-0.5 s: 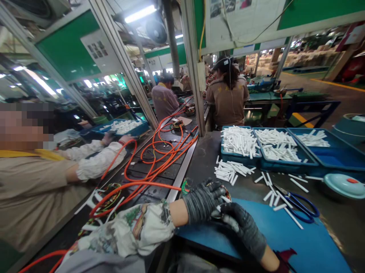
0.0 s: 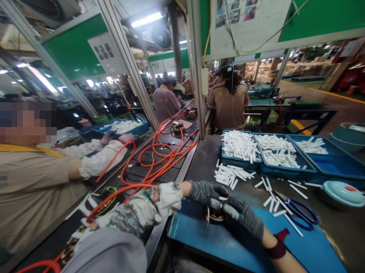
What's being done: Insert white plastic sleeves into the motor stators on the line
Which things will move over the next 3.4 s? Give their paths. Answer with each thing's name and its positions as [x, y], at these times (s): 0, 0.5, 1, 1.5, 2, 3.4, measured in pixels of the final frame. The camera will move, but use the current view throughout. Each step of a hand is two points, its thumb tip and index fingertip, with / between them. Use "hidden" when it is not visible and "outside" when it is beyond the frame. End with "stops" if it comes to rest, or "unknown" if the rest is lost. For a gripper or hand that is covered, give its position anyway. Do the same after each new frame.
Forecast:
copper-wound motor stator with orange cable: [217, 208] [217, 210] [217, 204] [214, 198] [208, 206] [210, 194]
left hand: [217, 207]/[222, 209] [229, 215]/[236, 203] [204, 219]/[220, 199] [224, 215]/[223, 187] [216, 223]/[216, 202] [215, 204]/[217, 202]
right hand: [223, 206]/[213, 202] [225, 206]/[226, 203] [207, 231]/[207, 224] [227, 214]/[222, 212] unknown

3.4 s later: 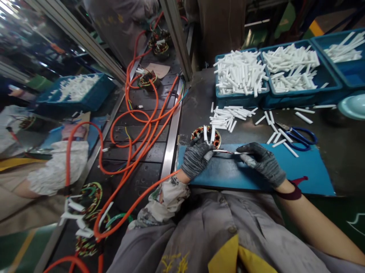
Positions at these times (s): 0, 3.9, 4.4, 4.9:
copper-wound motor stator with orange cable: [206, 141] [109, 189] stops
copper-wound motor stator with orange cable: [148, 81] hidden hidden [213, 172]
long white plastic sleeve: [241, 153] hidden hidden [84, 230]

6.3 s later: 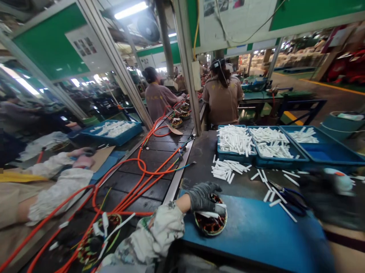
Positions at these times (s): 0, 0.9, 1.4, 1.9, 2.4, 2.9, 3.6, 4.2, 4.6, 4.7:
copper-wound motor stator with orange cable: [210, 216] [213, 218] [212, 219] [213, 222] [214, 219] [212, 216] [204, 199] [208, 199] [208, 195] [207, 194]
left hand: [226, 213]/[223, 193] [217, 212]/[222, 203] [210, 217]/[215, 212] unknown

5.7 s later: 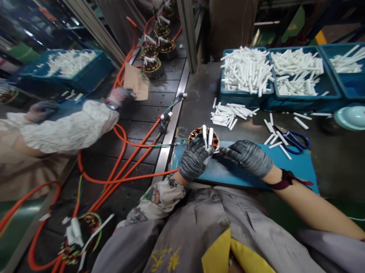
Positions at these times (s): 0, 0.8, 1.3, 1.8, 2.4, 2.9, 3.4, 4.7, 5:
copper-wound motor stator with orange cable: [204, 142] [197, 145] hidden [50, 142] [88, 137] [17, 175] stops
long white plastic sleeve: [224, 151] [222, 155] hidden [46, 122] [94, 118] [7, 158] stops
left hand: [209, 154]/[215, 150] [212, 157]/[219, 146] [152, 119]/[148, 110] [141, 121]/[131, 116] [142, 124]/[126, 116] [162, 161]/[160, 142] unknown
right hand: [226, 154]/[221, 153] [236, 152]/[225, 156] [241, 166]/[231, 159] [241, 165]/[231, 158] [238, 164]/[230, 160] [234, 163]/[227, 159] [232, 163]/[227, 158] [231, 167]/[225, 160] [230, 171]/[225, 164]

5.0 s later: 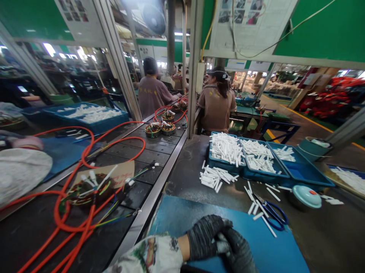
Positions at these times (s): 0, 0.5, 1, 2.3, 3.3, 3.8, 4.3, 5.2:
left hand: [230, 251]/[232, 226] [230, 250]/[233, 224] [230, 248]/[233, 223] [230, 246]/[233, 221] [230, 245]/[232, 220] [230, 245]/[232, 220] [230, 243]/[232, 218] [230, 242]/[233, 218]
right hand: [221, 241]/[216, 231] [222, 239]/[216, 230] [222, 238]/[217, 229] [222, 237]/[217, 227] [222, 235]/[217, 225] stops

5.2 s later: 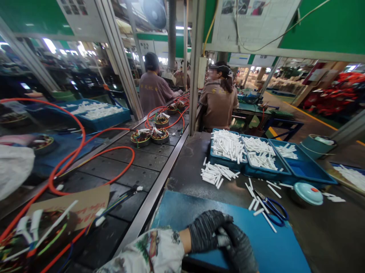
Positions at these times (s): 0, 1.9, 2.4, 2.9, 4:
copper-wound motor stator with orange cable: [160, 136] [159, 139] [157, 142] [163, 172] [183, 201]
left hand: [230, 245]/[233, 220] [166, 140]/[164, 137] [167, 141]/[164, 139] [170, 169]/[164, 166] unknown

